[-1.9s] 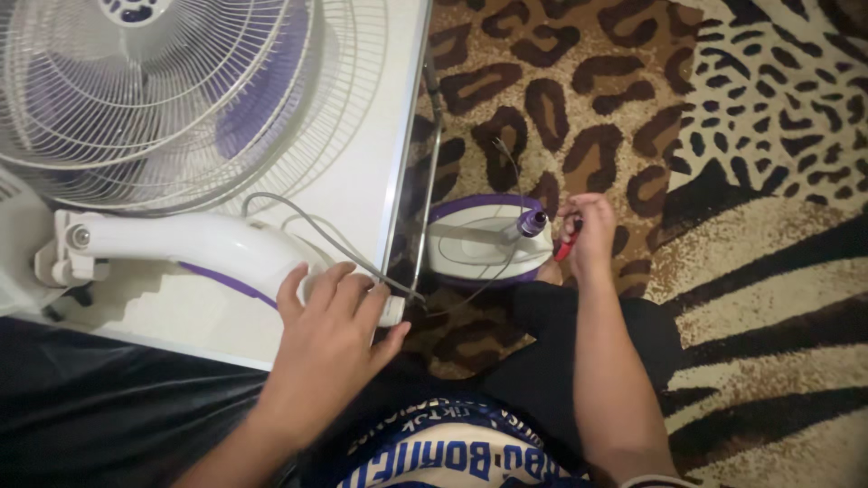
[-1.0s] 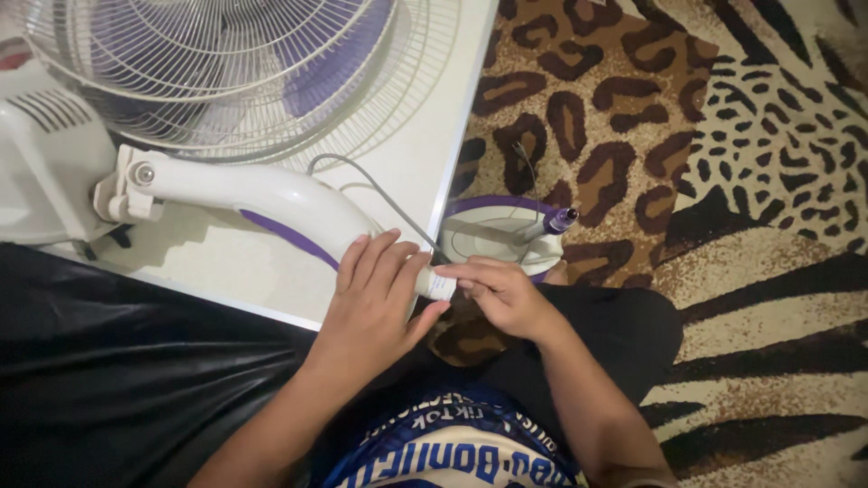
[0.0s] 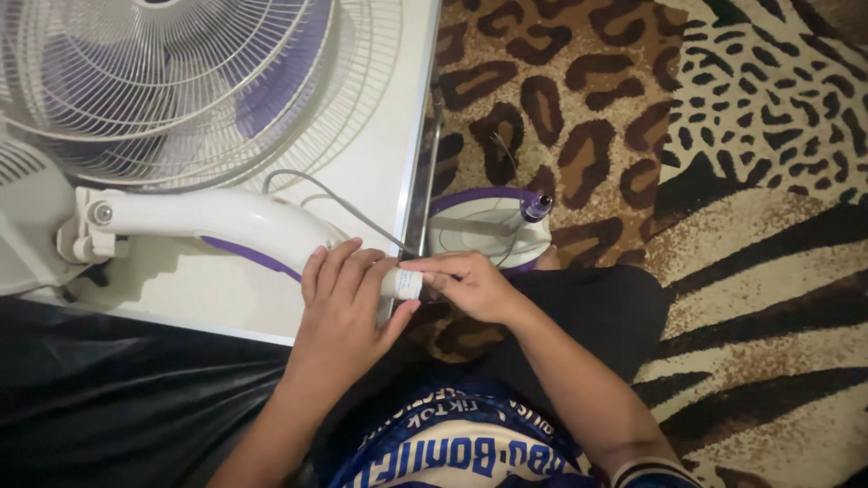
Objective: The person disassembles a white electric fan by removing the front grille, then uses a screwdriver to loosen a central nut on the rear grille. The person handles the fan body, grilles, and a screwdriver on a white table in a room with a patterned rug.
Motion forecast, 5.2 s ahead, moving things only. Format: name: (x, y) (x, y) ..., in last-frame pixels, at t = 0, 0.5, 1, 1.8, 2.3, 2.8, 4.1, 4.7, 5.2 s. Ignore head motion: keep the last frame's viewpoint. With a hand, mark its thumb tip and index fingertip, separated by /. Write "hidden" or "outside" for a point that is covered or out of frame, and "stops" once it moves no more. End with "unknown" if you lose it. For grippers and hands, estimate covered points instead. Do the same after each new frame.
white fan body with motor housing and curved neck: (190, 214) (176, 219) (165, 225) (179, 229) (233, 217) (358, 141) (547, 117) (551, 124) (549, 147)
thin metal wire: (513, 244) (500, 255) (495, 256) (497, 245) (527, 244) (518, 260) (504, 261) stops
left hand: (412, 305)/(390, 259) (407, 303)/(385, 263) (398, 313)/(381, 275) (181, 219)/(166, 201) (274, 222)/(196, 180) (446, 148)/(405, 111) (587, 135)/(549, 85) (585, 133)/(564, 100) (585, 164)/(554, 104)
right hand: (425, 278)/(406, 267) (555, 194)/(552, 191) (549, 200)/(562, 202) (542, 196)/(543, 191) (500, 269)/(489, 254) (566, 186)/(555, 175) (515, 176)/(509, 169) (501, 185)/(502, 169) (505, 205)/(498, 210)

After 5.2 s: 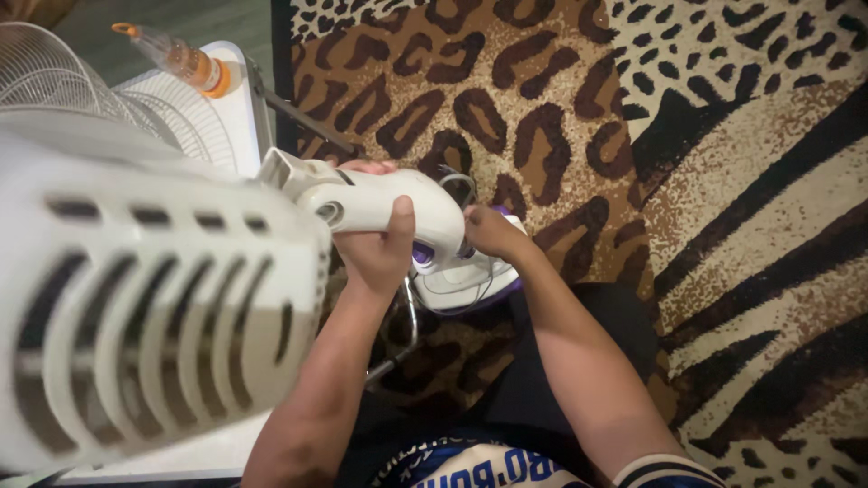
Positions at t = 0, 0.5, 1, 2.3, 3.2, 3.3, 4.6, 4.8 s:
white fan body with motor housing and curved neck: (364, 203) (390, 202) (390, 209) (407, 199) (400, 205) (399, 204) (391, 202) (389, 204)
left hand: (407, 203)/(353, 162) (436, 207)/(390, 169) (442, 209)/(405, 174) (431, 187)/(399, 158) (441, 210)/(412, 173) (440, 211)/(413, 174) (435, 213)/(406, 171) (435, 209)/(407, 170)

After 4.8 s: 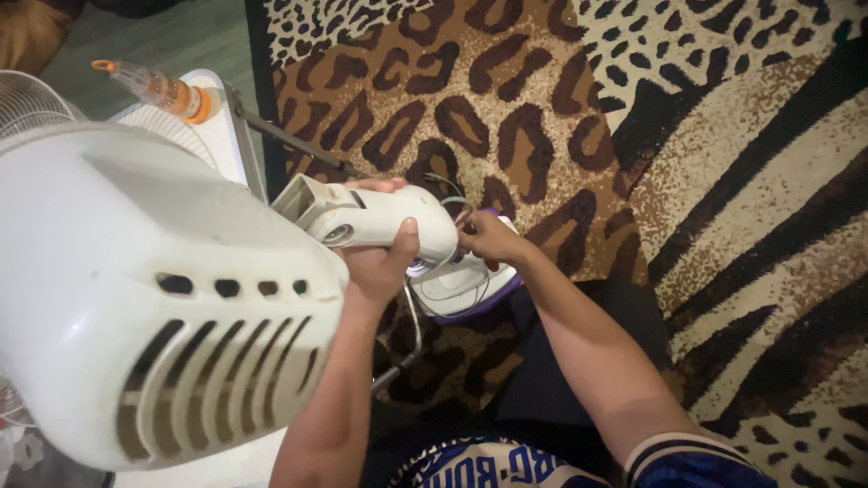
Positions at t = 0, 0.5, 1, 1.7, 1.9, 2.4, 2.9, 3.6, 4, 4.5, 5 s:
white fan body with motor housing and curved neck: (366, 220) (380, 208) (379, 217) (373, 220) (372, 215) (369, 223) (369, 223) (370, 223) (375, 226) (354, 227) (169, 354)
thin metal wire: (486, 283) (488, 282) (489, 282) (488, 282) (489, 282) (491, 283) (489, 285) (491, 284) (489, 285) (488, 288) (460, 235)
left hand: (412, 220)/(380, 185) (410, 216)/(370, 189) (411, 213)/(371, 187) (411, 216)/(370, 188) (412, 216)/(369, 188) (416, 224)/(386, 193) (417, 226)/(372, 187) (425, 220)/(378, 188) (421, 217)/(375, 193) (398, 202)/(362, 185) (196, 335)/(142, 315)
right hand: (451, 238)/(454, 243) (440, 232)/(442, 232) (443, 237)/(441, 237) (457, 238)/(456, 241) (444, 235)/(443, 240) (451, 240)/(455, 250) (448, 246)/(447, 252) (450, 245)/(444, 243) (452, 246)/(447, 247) (447, 233)/(440, 235) (408, 272)/(421, 278)

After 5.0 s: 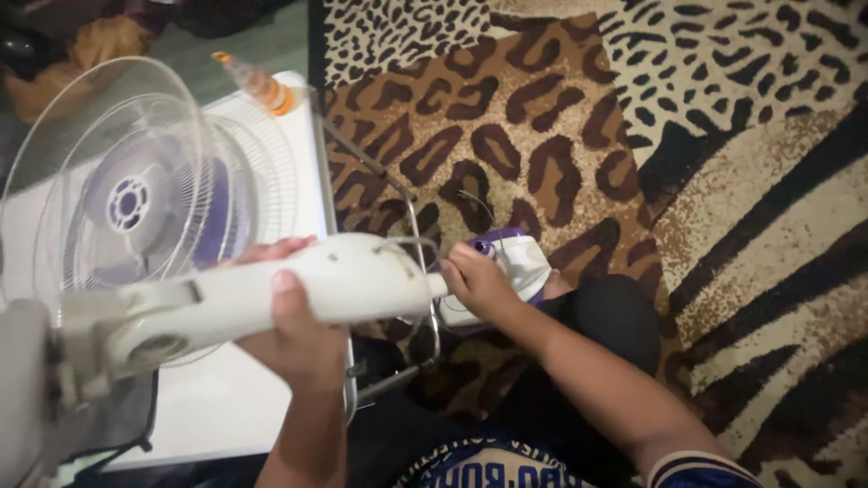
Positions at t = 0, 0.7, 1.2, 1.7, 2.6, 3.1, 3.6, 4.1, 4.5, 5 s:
white fan body with motor housing and curved neck: (237, 301) (158, 370) (150, 378) (137, 385) (144, 374) stops
thin metal wire: (494, 237) (396, 269) hidden hidden (344, 320) (393, 355) (431, 330) (462, 303) (495, 283) (511, 290)
left hand: (285, 272)/(242, 250) (134, 372)/(136, 350) (131, 376)/(153, 350) (110, 386)/(146, 351) (160, 397)/(225, 393) (352, 403)/(359, 400) (409, 319)/(434, 323) (433, 311)/(438, 315) (486, 238)/(483, 250) (503, 242)/(499, 244)
right hand: (443, 266)/(453, 274) (389, 310)/(405, 318) (339, 339)/(358, 348) (310, 341)/(328, 347) (340, 312)/(350, 308) (415, 335)/(423, 331) (426, 325)/(421, 314) (449, 257)/(450, 259) (491, 247)/(503, 232) (494, 255)/(500, 240)

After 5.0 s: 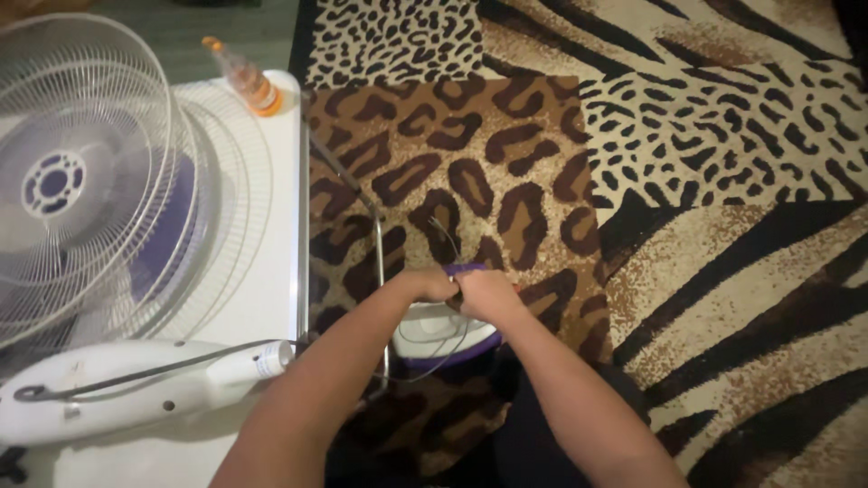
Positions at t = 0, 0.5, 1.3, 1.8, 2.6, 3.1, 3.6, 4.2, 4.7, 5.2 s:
thin metal wire: (461, 336) (465, 339) (468, 336) (444, 251) stops
left hand: (458, 287)/(453, 287) (448, 299)/(435, 302) (455, 298)/(444, 298) (441, 300)/(469, 319) (478, 281)/(480, 303) (469, 296)/(462, 292) (465, 298)/(457, 268) (465, 303)/(466, 283) (466, 303)/(458, 286) (460, 306)/(458, 281)
right hand: (451, 300)/(457, 287) (452, 312)/(464, 303) (459, 305)/(466, 294) (442, 298)/(467, 293) (476, 299)/(491, 291) (463, 298)/(479, 266) (441, 293)/(464, 285) (449, 301)/(457, 294) (439, 298)/(460, 294) (434, 303)/(452, 287)

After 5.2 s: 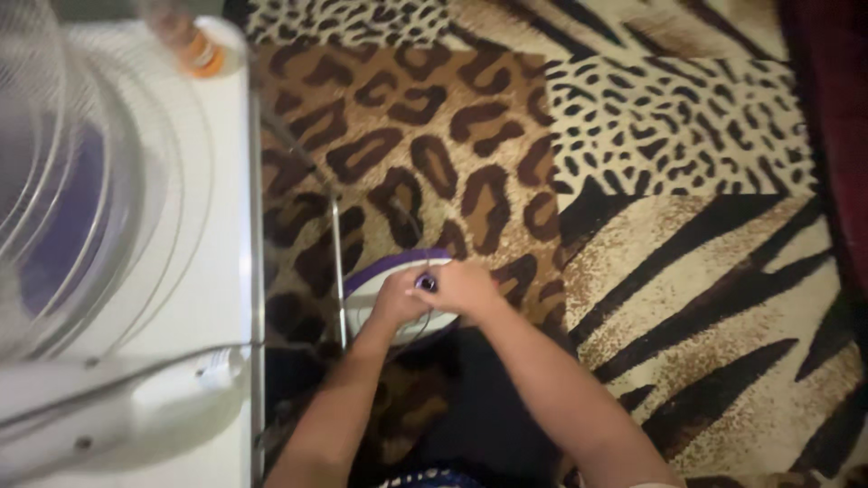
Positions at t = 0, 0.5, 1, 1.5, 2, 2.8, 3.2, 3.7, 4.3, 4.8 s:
left hand: (437, 296)/(435, 269) (447, 290)/(435, 266) (434, 279)/(429, 271) (429, 279)/(438, 264) (438, 283)/(434, 258) (443, 285)/(434, 266) (434, 282)/(429, 266) (439, 291)/(428, 275) (422, 302)/(406, 287) (421, 302)/(418, 297)
right hand: (412, 295)/(431, 276) (423, 291)/(442, 269) (410, 284)/(432, 277) (423, 284)/(436, 271) (423, 283)/(431, 266) (423, 290)/(432, 271) (415, 285)/(430, 275) (418, 286)/(433, 282) (440, 292)/(442, 276) (424, 301)/(435, 280)

